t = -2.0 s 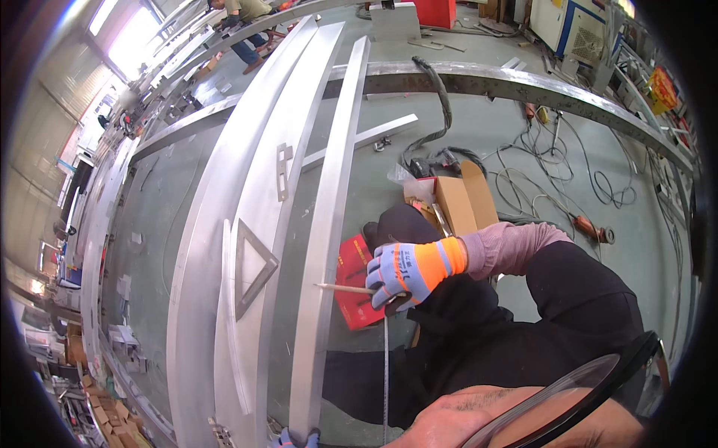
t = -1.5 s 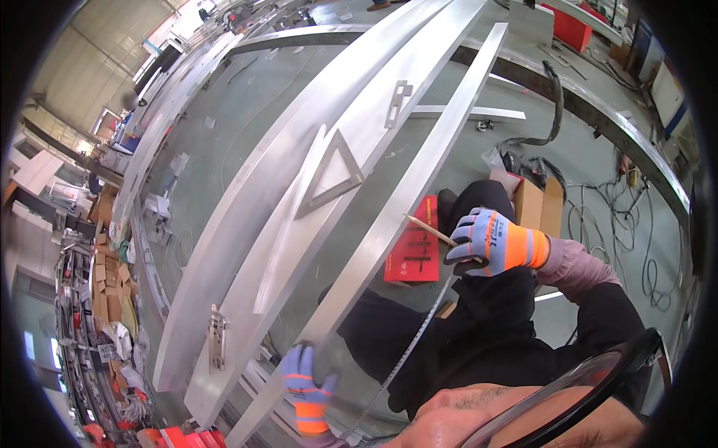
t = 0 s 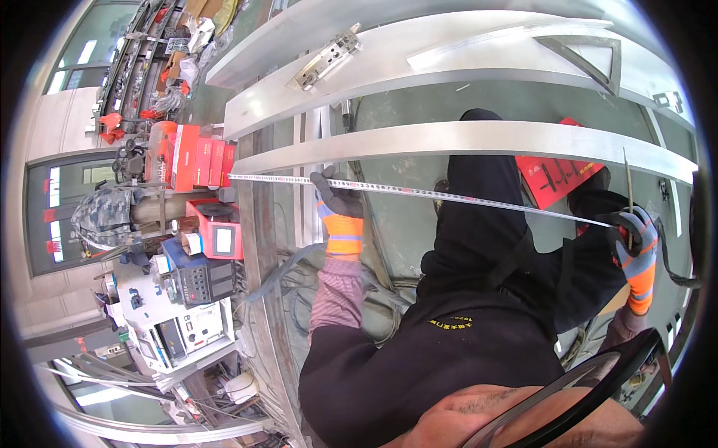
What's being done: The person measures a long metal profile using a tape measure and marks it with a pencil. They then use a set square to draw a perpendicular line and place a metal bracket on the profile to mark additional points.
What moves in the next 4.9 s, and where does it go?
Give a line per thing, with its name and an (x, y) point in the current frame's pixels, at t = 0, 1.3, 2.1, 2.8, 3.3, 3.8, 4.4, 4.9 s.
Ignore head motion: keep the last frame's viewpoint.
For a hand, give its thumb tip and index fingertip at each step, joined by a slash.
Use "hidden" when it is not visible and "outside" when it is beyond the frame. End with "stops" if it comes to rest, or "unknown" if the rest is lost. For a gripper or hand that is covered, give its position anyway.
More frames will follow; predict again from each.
red tape measure: (624, 233) (606, 195) (632, 178) (631, 190) (614, 175) (610, 176) stops
wooden pencil: (629, 196) (611, 158) (654, 131) (688, 201) (629, 136) (639, 156) (632, 162) (630, 163)
left hand: (310, 176)/(329, 171) (298, 166)/(317, 160) (573, 213)/(579, 205) (613, 155)/(615, 166) (608, 159)/(612, 158) (603, 162)/(608, 159) (597, 163)/(600, 157) (595, 165)/(602, 163)
right hand: (621, 235)/(623, 219) (605, 192)/(602, 178) (620, 169)/(637, 158) (677, 171)/(674, 161) (615, 145)/(623, 138) (613, 164)/(618, 142) (608, 172)/(612, 153) (605, 170)/(613, 154)

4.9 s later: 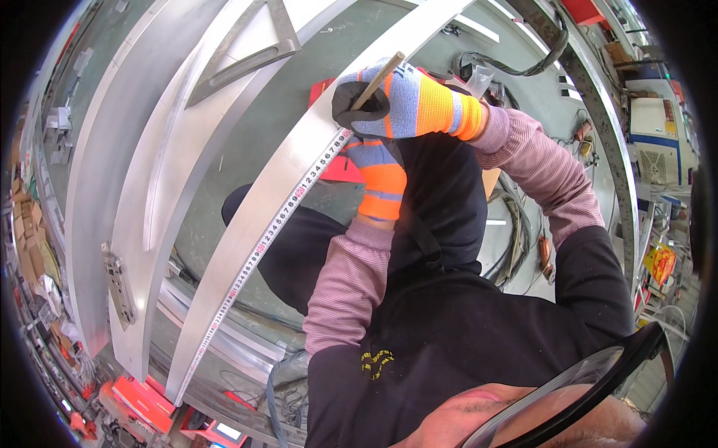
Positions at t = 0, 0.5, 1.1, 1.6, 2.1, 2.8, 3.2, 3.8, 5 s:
red tape measure: (377, 113) (377, 114) (379, 112) (377, 111) (425, 137) (391, 215) (381, 223) (438, 82) outside
wooden pencil: (376, 83) (379, 82) (383, 84) (381, 84) (457, 112) (407, 208) (396, 217) (455, 90) (468, 88)
triangular metal set square: (251, 48) (251, 48) (251, 48) (251, 48) (251, 48) (251, 48) (251, 48) (251, 48) (256, 34)
left hand: (353, 119)/(360, 104) (353, 117)/(356, 104) (353, 120)/(353, 107) (362, 117)/(354, 107) (381, 146)/(386, 133) (362, 229)/(361, 208) (360, 227)/(360, 210) (356, 223)/(367, 204) (249, 78)/(239, 55)
right hand: (356, 125)/(352, 97) (355, 126)/(353, 102) (356, 129)/(346, 98) (362, 126)/(347, 100) (436, 124)/(422, 85) (396, 246)/(369, 200) (391, 247)/(365, 209) (421, 96)/(428, 57) (446, 75)/(462, 52)

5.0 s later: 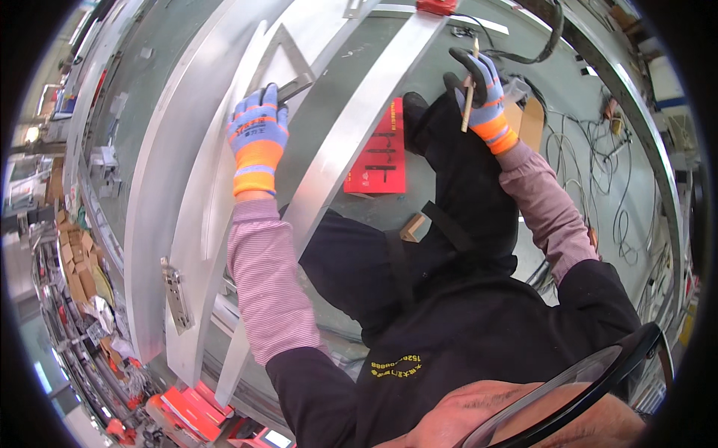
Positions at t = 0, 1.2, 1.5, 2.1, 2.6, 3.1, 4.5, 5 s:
wooden pencil: (470, 85) (474, 95) (471, 94) (469, 92) (398, 97) (371, 117) (372, 112) (392, 112)
triangular metal set square: (280, 69) (321, 154) (321, 152) stops
left hand: (282, 107)/(270, 89) (335, 209)/(329, 178) (336, 205)/(329, 175) (338, 203)/(332, 173) stops
right hand: (450, 78)/(455, 53) (457, 76)/(462, 51) (454, 75)/(460, 50) (453, 74)/(457, 52) (374, 104)/(362, 92) (356, 132)/(349, 111) (356, 126)/(352, 112) (366, 129)/(366, 117)

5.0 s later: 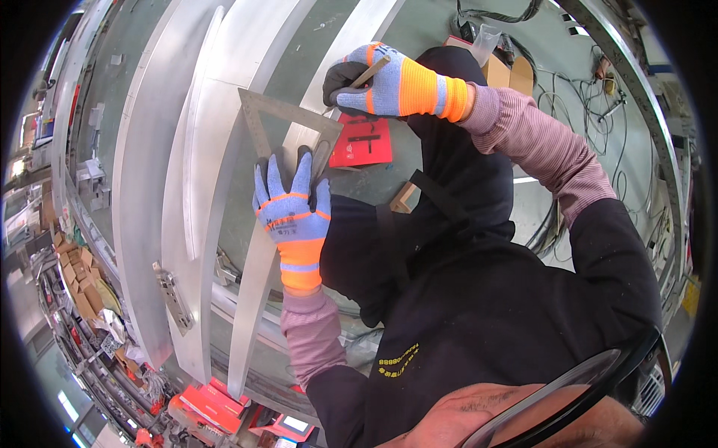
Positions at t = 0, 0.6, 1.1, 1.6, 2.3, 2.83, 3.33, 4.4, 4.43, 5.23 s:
wooden pencil: (359, 82) (385, 92) (419, 76) (400, 94) (397, 93) (402, 97) (406, 95) (421, 91) stops
triangular metal set square: (291, 131) (290, 132) (247, 137) (245, 53) (236, 43) stops
metal lock-body bracket with holes: (173, 298) (173, 298) (173, 298) (173, 298) (173, 298) (173, 298) (173, 298) (172, 292) (173, 291) (191, 286)
left hand: (316, 182)/(306, 155) (318, 181)/(307, 154) (277, 198)/(256, 175) (239, 102)/(235, 83) (280, 179)/(277, 143) (481, 381)/(517, 377) (232, 174)/(209, 141) (183, 267)/(158, 270) (180, 279)/(156, 286) (175, 285)/(172, 272)
right hand: (333, 104)/(331, 91) (368, 100)/(360, 91) (403, 84)/(388, 75) (395, 107)/(378, 88) (390, 100)/(374, 84) (402, 106)/(390, 88) (402, 109)/(390, 90) (423, 100)/(399, 79) (419, 101)/(394, 81) (406, 106)/(394, 90)

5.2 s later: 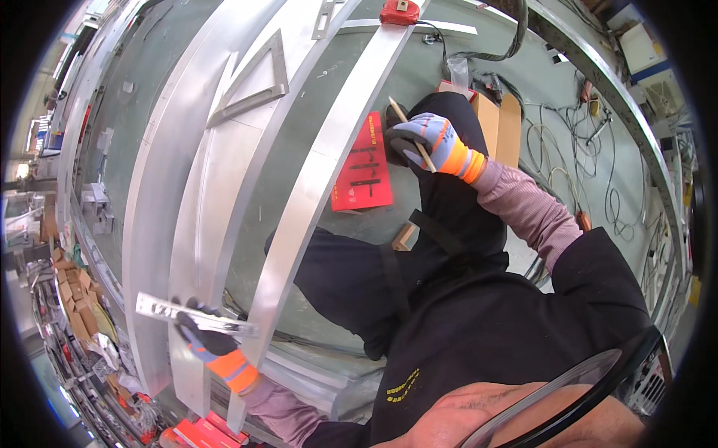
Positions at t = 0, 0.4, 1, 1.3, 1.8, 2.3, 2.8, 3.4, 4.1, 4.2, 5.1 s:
wooden pencil: (412, 134) (419, 155) (408, 165) (366, 107) (372, 100) (383, 98) (382, 100) (380, 99) (378, 99) (378, 100) (381, 81)
metal lock-body bracket with holes: (196, 317) (321, 239) (360, 243) (319, 175) (316, 160) (322, 161) (321, 167) (319, 167) (319, 167) (319, 167) (314, 163)
left hand: (182, 313)/(179, 302) (325, 236)/(320, 208) (342, 249)/(353, 224) (316, 231)/(284, 196) (316, 231)/(280, 206) (318, 241)/(284, 210) (317, 248)/(281, 213) (315, 246)/(283, 212) (314, 243)/(284, 215) (314, 244)/(284, 215) (335, 194)/(297, 172)
right hand: (401, 150)/(390, 135) (405, 174)/(396, 152) (412, 193)/(392, 178) (375, 132)/(348, 117) (369, 122)/(348, 105) (382, 129)/(361, 111) (382, 133)/(360, 116) (382, 129)/(359, 114) (382, 130)/(358, 114) (382, 129)/(358, 114) (371, 104)/(347, 89)

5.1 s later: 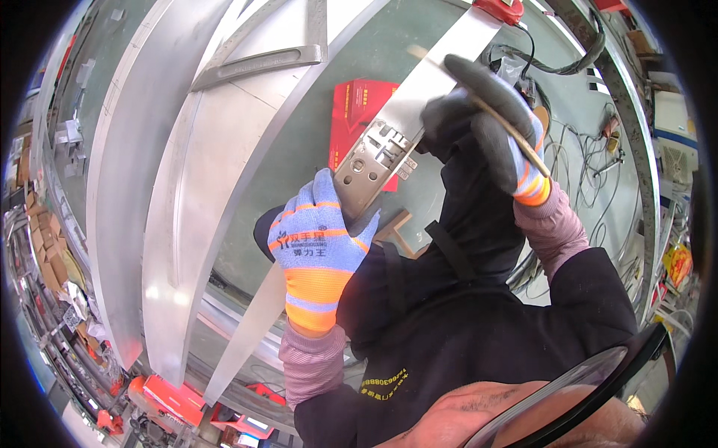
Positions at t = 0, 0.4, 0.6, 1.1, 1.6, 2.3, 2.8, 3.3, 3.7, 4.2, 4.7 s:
wooden pencil: (488, 109) (437, 156) (429, 158) (412, 169) (407, 154) (483, 165) (433, 236) (367, 206) (369, 212) (340, 185) (332, 266)
left hand: (368, 209)/(325, 173) (370, 209)/(328, 175) (371, 209)/(329, 175) (373, 207)/(332, 174) (374, 206)/(330, 175) (373, 208)/(329, 174) (441, 225)/(425, 190) (437, 202)/(423, 172) (444, 214)/(425, 174) (437, 211)/(430, 181) (441, 225)/(425, 184)
right hand: (465, 134)/(435, 94) (401, 176)/(394, 156) (405, 179)/(390, 156) (406, 182)/(386, 159) (396, 183)/(376, 158) (427, 180)/(420, 167) (391, 245)/(367, 234) (342, 218)/(329, 213) (346, 224)/(332, 209) (326, 215)/(318, 204) (346, 252)/(314, 229)

